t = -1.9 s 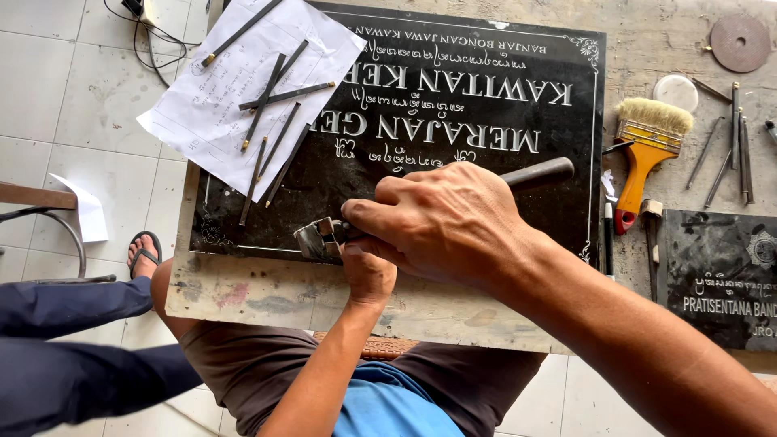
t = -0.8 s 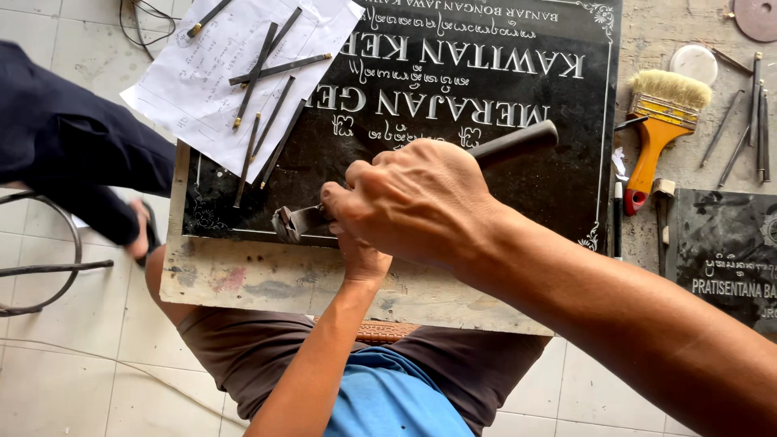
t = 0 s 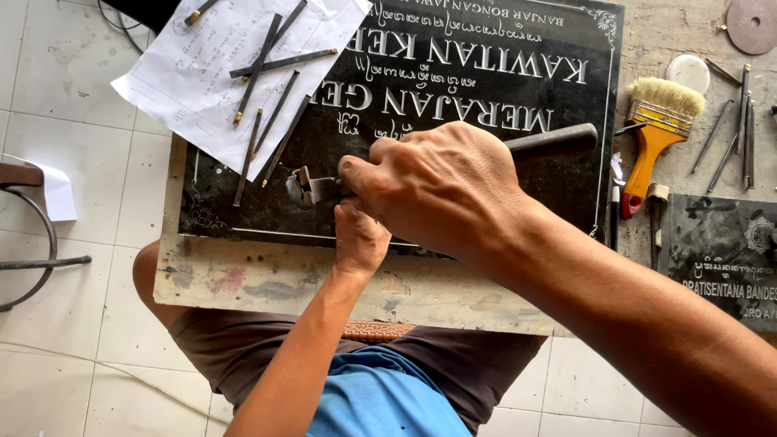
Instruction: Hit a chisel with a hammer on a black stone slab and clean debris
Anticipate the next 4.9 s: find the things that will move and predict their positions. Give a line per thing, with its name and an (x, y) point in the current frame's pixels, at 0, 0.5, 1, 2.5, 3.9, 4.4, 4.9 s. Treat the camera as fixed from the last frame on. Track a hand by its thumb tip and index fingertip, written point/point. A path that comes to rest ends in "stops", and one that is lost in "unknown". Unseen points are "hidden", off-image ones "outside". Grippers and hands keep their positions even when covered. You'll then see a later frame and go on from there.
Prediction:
claw hammer with black handle: (431, 168) (438, 129) (578, 243) (560, 257) (520, 82) (542, 206) (529, 229)
thin dark metal chisel: hidden (364, 165) (497, 281) (504, 209) hidden hidden (354, 197)
left hand: (382, 204)/(382, 216) (390, 173)/(384, 174) (488, 283)/(496, 277) (491, 208)/(473, 222) (453, 129)/(454, 148) (380, 158)/(373, 149) (391, 187)/(378, 196)
right hand: (384, 173)/(401, 186) (347, 139)/(364, 115) (569, 225)/(563, 230) (560, 240)/(554, 246) (501, 91)/(508, 92) (531, 166)/(522, 178) (512, 196)/(507, 209)

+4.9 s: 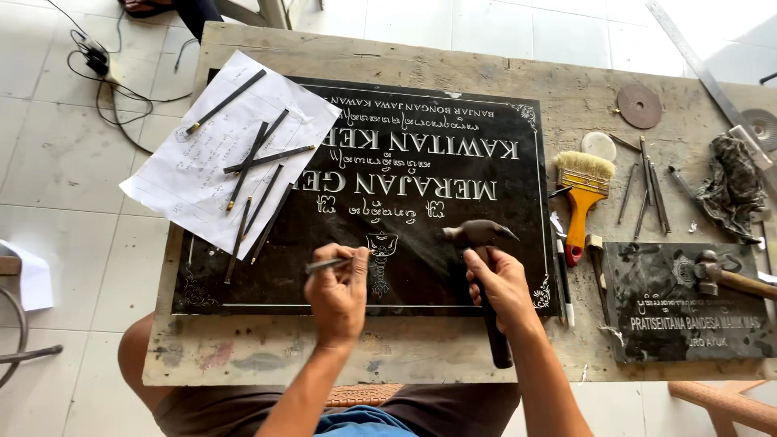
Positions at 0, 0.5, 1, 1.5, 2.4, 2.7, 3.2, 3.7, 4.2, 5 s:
claw hammer with black handle: (487, 279) (454, 269) (390, 262) (384, 235) (406, 183) (417, 166) (451, 156) (495, 287) stops
thin dark metal chisel: (330, 263) (336, 280) hidden hidden (365, 222) (375, 212) (385, 206) (296, 215) (200, 224) hidden
left hand: (362, 252)/(351, 261) (361, 261)/(357, 262) (362, 268)/(363, 278) (361, 263)/(368, 274) (386, 243)/(372, 237) (390, 239)/(379, 233) (389, 228)/(390, 222) (373, 318)/(392, 301) (229, 232)/(240, 218) (310, 244)/(310, 209)
right hand: (468, 251)/(467, 263) (403, 291)/(416, 280) (341, 297)/(349, 279) (332, 268)/(337, 247) (347, 185)/(363, 170) (370, 169)/(386, 167) (425, 163)/(433, 149) (484, 258)/(483, 265) (478, 253)/(481, 267) (476, 255)/(477, 265)

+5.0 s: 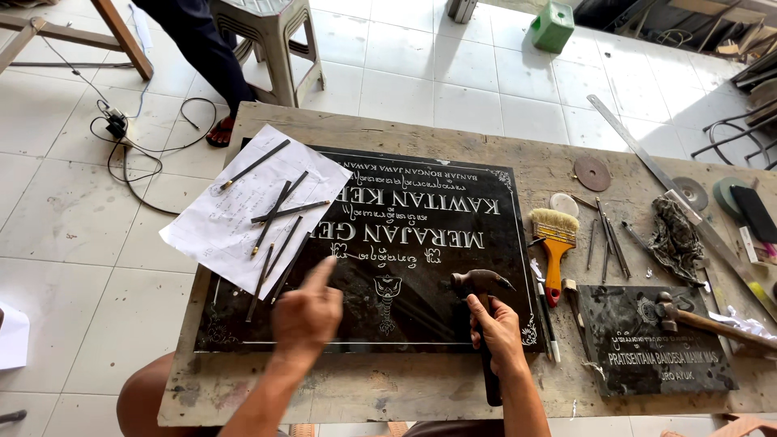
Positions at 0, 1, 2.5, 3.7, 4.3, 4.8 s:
claw hammer with black handle: (484, 325) (495, 301) (481, 315) (505, 298) (472, 282) (454, 276)
thin dark metal chisel: hidden (306, 256) (305, 277) (269, 253) (356, 262) (360, 259)
left hand: (327, 286)/(327, 256) (334, 268)/(327, 260) (325, 276)/(321, 274) (297, 251)/(286, 241) (375, 269)/(368, 267) (377, 265)/(370, 263)
right hand: (470, 297)/(471, 307) (477, 298)/(474, 284) (463, 295)/(470, 306) (485, 295)/(483, 289) (448, 300)/(449, 287) (431, 291)/(437, 276)

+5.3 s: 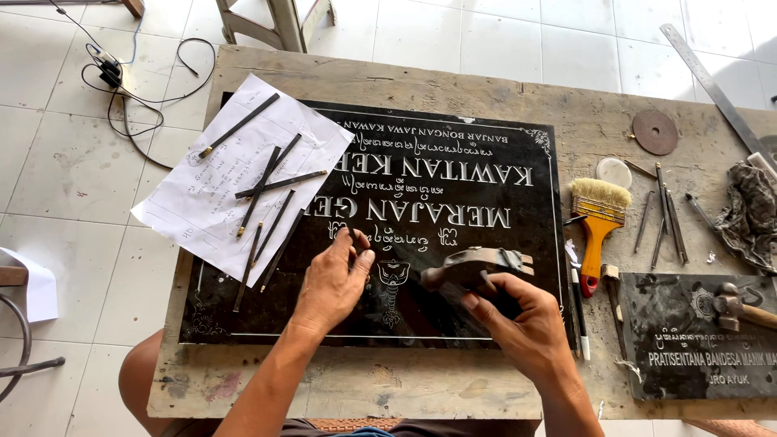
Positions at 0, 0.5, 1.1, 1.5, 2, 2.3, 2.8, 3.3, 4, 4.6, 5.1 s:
claw hammer with black handle: (488, 285) (528, 326) (512, 332) (516, 336) (510, 332) (509, 335) (509, 334) (519, 316) (514, 315) (527, 319) (537, 301)
thin dark metal chisel: (357, 243) (429, 253) (418, 260) (395, 236) (396, 239) (399, 243) (402, 244) (310, 213) (304, 231) (311, 229) (412, 269)
left hand: (370, 252)/(366, 250) (424, 272)/(424, 262) (414, 280)/(405, 268) (401, 256)/(387, 248) (401, 261)/(393, 251) (403, 266)/(394, 255) (408, 263)/(398, 253) (315, 228)/(335, 228) (327, 239)/(330, 237) (336, 235)/(328, 223) (411, 279)/(404, 311)
right hand: (467, 300)/(469, 295) (509, 313)/(506, 309) (494, 316)/(489, 313) (498, 319)/(493, 315) (491, 318)/(487, 314) (490, 319)/(485, 313) (489, 320)/(485, 315) (508, 326)/(502, 298) (489, 323)/(486, 303) (504, 328)/(500, 305) (514, 316)/(513, 294)

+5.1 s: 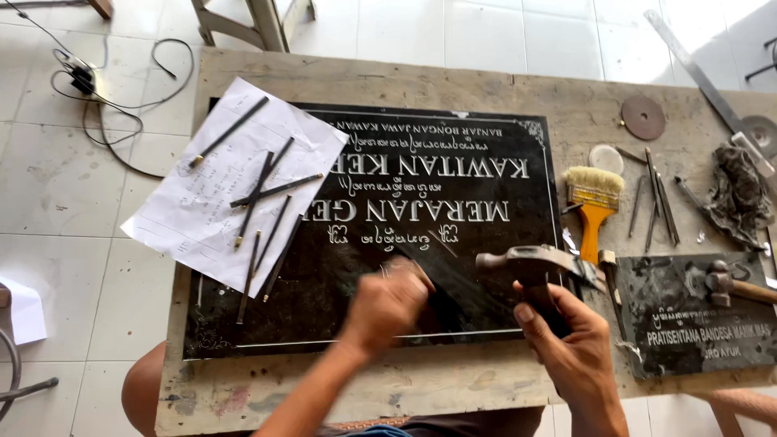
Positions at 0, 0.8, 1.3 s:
claw hammer with black handle: (541, 295) (432, 240) (421, 221)
left hand: (415, 279)/(410, 312) (361, 269)/(365, 254) (366, 265)/(366, 252)
right hand: (520, 311)/(517, 289) (393, 254)/(392, 236) (379, 236)/(383, 219)

